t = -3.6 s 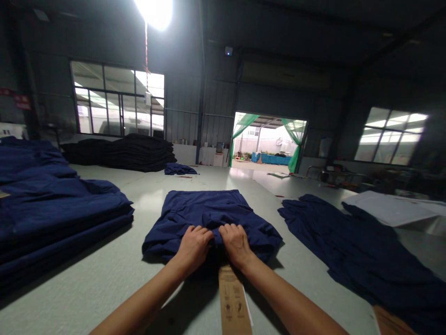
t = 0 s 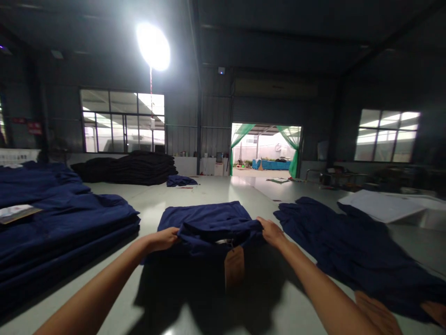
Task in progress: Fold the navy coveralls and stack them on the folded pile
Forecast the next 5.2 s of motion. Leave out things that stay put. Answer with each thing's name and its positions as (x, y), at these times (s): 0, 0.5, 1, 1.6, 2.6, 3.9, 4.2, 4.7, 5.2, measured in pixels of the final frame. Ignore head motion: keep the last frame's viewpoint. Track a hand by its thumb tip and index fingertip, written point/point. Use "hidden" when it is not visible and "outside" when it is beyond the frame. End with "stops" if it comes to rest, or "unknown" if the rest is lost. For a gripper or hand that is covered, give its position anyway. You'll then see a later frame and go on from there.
navy coveralls with hang tag: (209, 234) (196, 257) (199, 256) (204, 265) (208, 271) (212, 258) stops
left hand: (182, 241)/(182, 246) (157, 227)/(160, 231) unknown
right hand: (263, 230)/(253, 224) (258, 211)/(260, 220) (230, 218)/(235, 223) (230, 221)/(231, 220) (231, 229)/(234, 224) (213, 222)/(212, 216) (214, 205)/(205, 211) (210, 226)/(207, 217) (206, 226)/(200, 224)

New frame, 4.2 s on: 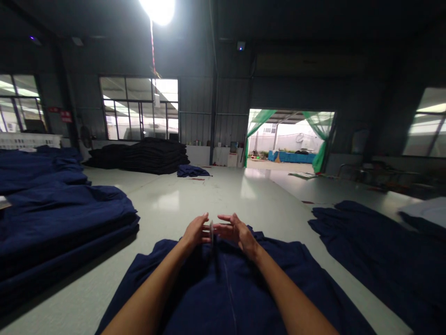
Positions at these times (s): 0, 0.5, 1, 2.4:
navy coveralls with hang tag: (226, 290) (226, 291) (225, 291) (227, 307)
left hand: (207, 218)/(212, 221) (206, 232)/(208, 223) (205, 242)/(206, 240) (159, 253)/(157, 251)
right hand: (230, 213)/(217, 217) (223, 237)/(219, 223) (218, 241)/(210, 236) unknown

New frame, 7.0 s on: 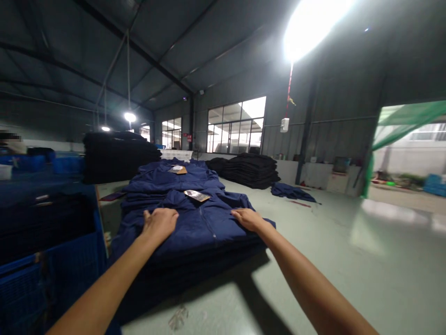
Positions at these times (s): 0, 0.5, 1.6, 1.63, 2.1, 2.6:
navy coveralls with hang tag: (199, 225) (190, 229) (319, 244) stops
left hand: (179, 216)/(180, 218) (247, 248)/(250, 249) unknown
right hand: (233, 213)/(232, 213) (258, 237)/(254, 225) unknown

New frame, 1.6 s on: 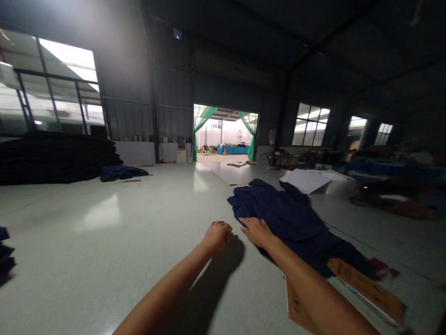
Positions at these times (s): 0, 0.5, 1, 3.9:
navy coveralls with hang tag: (287, 221) (283, 222) (281, 224) (160, 262)
left hand: (229, 232)/(233, 233) (262, 224)/(265, 218) (259, 205)/(259, 207) (136, 241)/(142, 233)
right hand: (242, 228)/(239, 219) (276, 225)/(276, 221) (265, 214)/(263, 211) (178, 234)/(173, 226)

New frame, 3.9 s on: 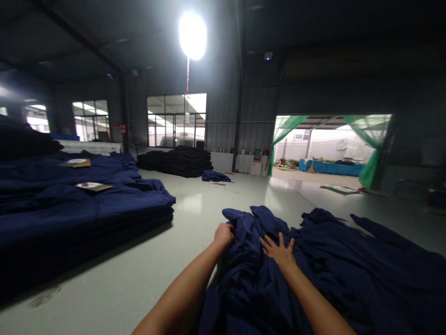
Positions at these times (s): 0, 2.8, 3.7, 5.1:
navy coveralls with hang tag: (254, 270) (217, 259) (224, 265) (214, 265)
left hand: (232, 237)/(236, 232) (199, 274)/(201, 239) (187, 231)/(194, 223) (177, 227)/(189, 223)
right hand: (265, 249)/(260, 238) (219, 255)/(228, 240) (207, 246)/(214, 235) (256, 232)/(254, 217)

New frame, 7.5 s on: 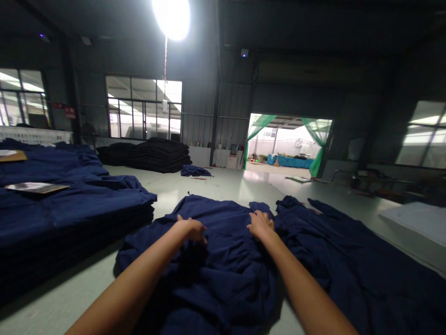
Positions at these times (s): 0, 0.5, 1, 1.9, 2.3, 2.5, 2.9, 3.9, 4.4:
left hand: (217, 246)/(222, 231) (244, 239)/(244, 228) (218, 216)/(216, 222) (210, 238)/(205, 222) (197, 227)/(197, 220) (191, 225)/(191, 218) (178, 217)/(182, 211) (239, 252)/(249, 248) (203, 243)/(211, 231)
right hand: (248, 227)/(249, 216) (260, 216)/(255, 212) (251, 236)/(244, 232) (266, 242)/(270, 242) (266, 242)/(267, 240) (263, 238)/(267, 241) (262, 238)/(265, 239) (252, 258)/(256, 250) (241, 239)/(242, 234)

